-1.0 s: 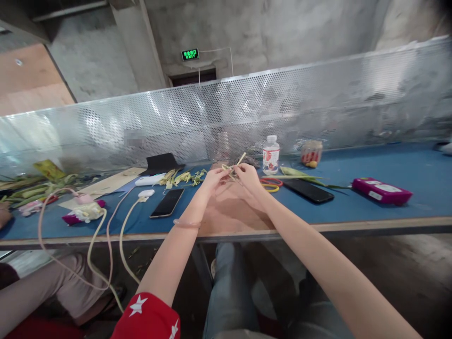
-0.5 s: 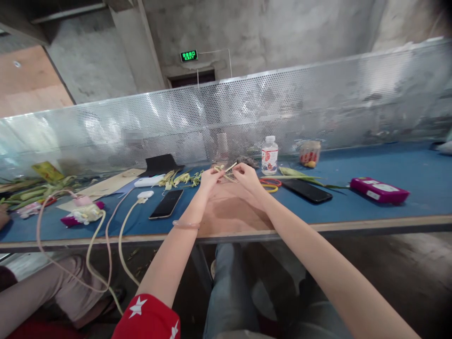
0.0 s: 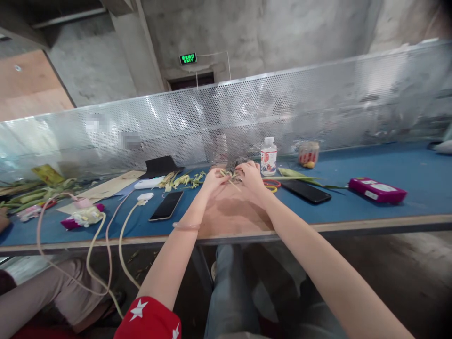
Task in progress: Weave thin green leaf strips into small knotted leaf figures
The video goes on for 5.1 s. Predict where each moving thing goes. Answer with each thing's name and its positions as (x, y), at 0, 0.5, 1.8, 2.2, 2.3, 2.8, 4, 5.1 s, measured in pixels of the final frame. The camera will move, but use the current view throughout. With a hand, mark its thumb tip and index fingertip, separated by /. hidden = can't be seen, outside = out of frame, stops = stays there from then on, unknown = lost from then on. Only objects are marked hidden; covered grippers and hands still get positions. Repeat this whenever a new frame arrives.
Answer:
left hand: (232, 177)/(227, 172) (236, 182)/(233, 177) (236, 183)/(236, 180) (236, 181)/(236, 178) (236, 180)/(236, 177) (234, 179)/(235, 175) (233, 177)/(232, 174) (233, 177)/(229, 173)
right hand: (239, 170)/(236, 172) (237, 172)/(235, 174) (235, 172)/(234, 154) (234, 174)/(230, 154) (236, 173)/(228, 158) (238, 173)/(227, 166) (233, 170)/(236, 174) (233, 172)/(236, 176)

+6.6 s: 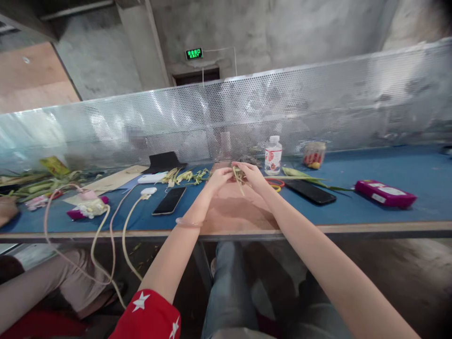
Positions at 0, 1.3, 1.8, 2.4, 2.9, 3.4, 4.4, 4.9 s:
knotted green leaf strip figure: (237, 173) (228, 169) (232, 167) (236, 171) (228, 173) (229, 175) (231, 175) (233, 172)
left hand: (236, 173)/(240, 172) (215, 164)/(217, 165) (216, 158)/(218, 160) (232, 166)/(237, 169) (226, 167)/(228, 175) stops
right hand: (239, 165)/(232, 164) (234, 179)/(239, 150) (241, 171)/(249, 148) (246, 173)/(242, 152) (233, 178)/(234, 162) (232, 185)/(229, 167) (240, 180)/(238, 164) (244, 176)/(241, 162)

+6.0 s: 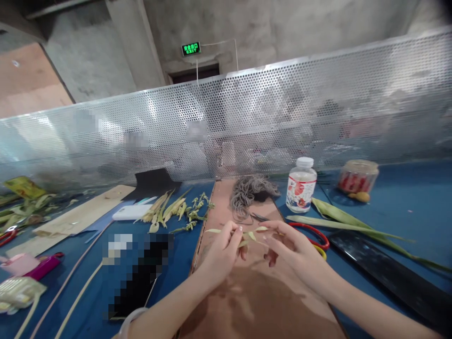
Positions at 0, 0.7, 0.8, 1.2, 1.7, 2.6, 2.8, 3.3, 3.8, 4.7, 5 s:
knotted green leaf strip figure: (249, 236) (259, 244) (259, 243) (260, 250) (251, 240) (254, 252) (254, 253) (256, 250) stops
left hand: (241, 228)/(240, 242) (248, 237)/(247, 254) (248, 237)/(244, 253) (251, 238)/(245, 253) (242, 229)/(239, 244) (251, 242)/(246, 253) (253, 242)/(249, 251) (254, 241)/(250, 250) (255, 241)/(250, 247) (257, 243)/(252, 249) (259, 242)/(255, 249)
right hand: (263, 238)/(258, 228) (270, 233)/(269, 239) (270, 232)/(270, 239) (272, 232)/(269, 227) (265, 251)/(259, 255) (267, 256)/(256, 255) (266, 256)/(257, 258) (270, 257)/(260, 253) (269, 254)/(258, 253) (267, 252)/(257, 250) (268, 252)/(257, 247)

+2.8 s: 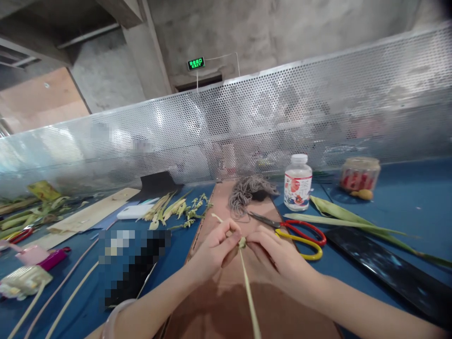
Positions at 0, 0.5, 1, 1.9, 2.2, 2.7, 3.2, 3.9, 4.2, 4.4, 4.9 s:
left hand: (241, 232)/(237, 242) (241, 232)/(239, 241) (243, 231)/(240, 239) (245, 233)/(242, 241) (247, 233)/(244, 240) (246, 231)/(242, 237) (245, 229)/(245, 237) (236, 227)/(235, 236) stops
right hand: (254, 246)/(245, 248) (257, 247)/(249, 245) (257, 245)/(247, 245) (257, 244)/(247, 243) (257, 243)/(247, 240) (257, 242)/(248, 237) (257, 240)/(251, 244) (253, 243)/(247, 247) (255, 241)/(251, 248) (254, 240)/(251, 247) (260, 240)/(253, 235)

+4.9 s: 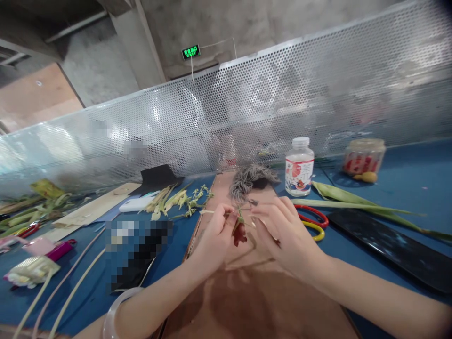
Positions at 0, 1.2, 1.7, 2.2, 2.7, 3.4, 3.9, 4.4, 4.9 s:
left hand: (236, 210)/(237, 220) (241, 214)/(240, 224) (236, 211)/(237, 221) (241, 212)/(240, 225) (246, 224)/(244, 228) (237, 210)/(243, 217) (245, 218)/(243, 218) (247, 220)/(241, 221) (241, 209)/(245, 211)
right hand: (258, 221)/(251, 217) (253, 230)/(247, 235) (252, 229)/(243, 230) (252, 223)/(244, 223) (257, 223)/(250, 226) (255, 222)/(252, 221) (254, 229)/(247, 232) (257, 233)/(250, 237) (261, 221)/(252, 221)

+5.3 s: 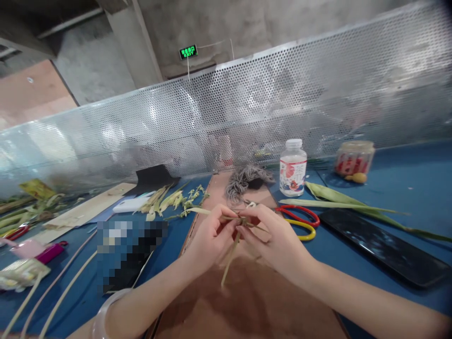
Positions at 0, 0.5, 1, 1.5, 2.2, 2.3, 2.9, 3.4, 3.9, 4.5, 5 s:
knotted green leaf strip figure: (243, 220) (240, 216) (247, 216) (240, 215) (239, 223) (238, 224) (236, 223) (241, 226) (242, 229) (234, 219) (233, 218)
left hand: (239, 222)/(236, 223) (236, 218)/(237, 225) (230, 213)/(235, 213) (232, 218)/(241, 214) (234, 212)/(241, 227) (237, 214)/(242, 230) (237, 216)/(237, 225) (244, 226)/(239, 229) (244, 228)/(242, 231) (236, 214)/(234, 221) (235, 213)/(235, 223)
right hand: (245, 226)/(240, 218) (250, 226)/(243, 225) (249, 221)/(242, 217) (253, 225)/(241, 206) (250, 221)/(240, 222) (250, 221)/(241, 225) (249, 229)/(237, 225) (253, 223)/(243, 225) (250, 222)/(248, 222) (245, 231)/(242, 235) (247, 230)/(245, 236)

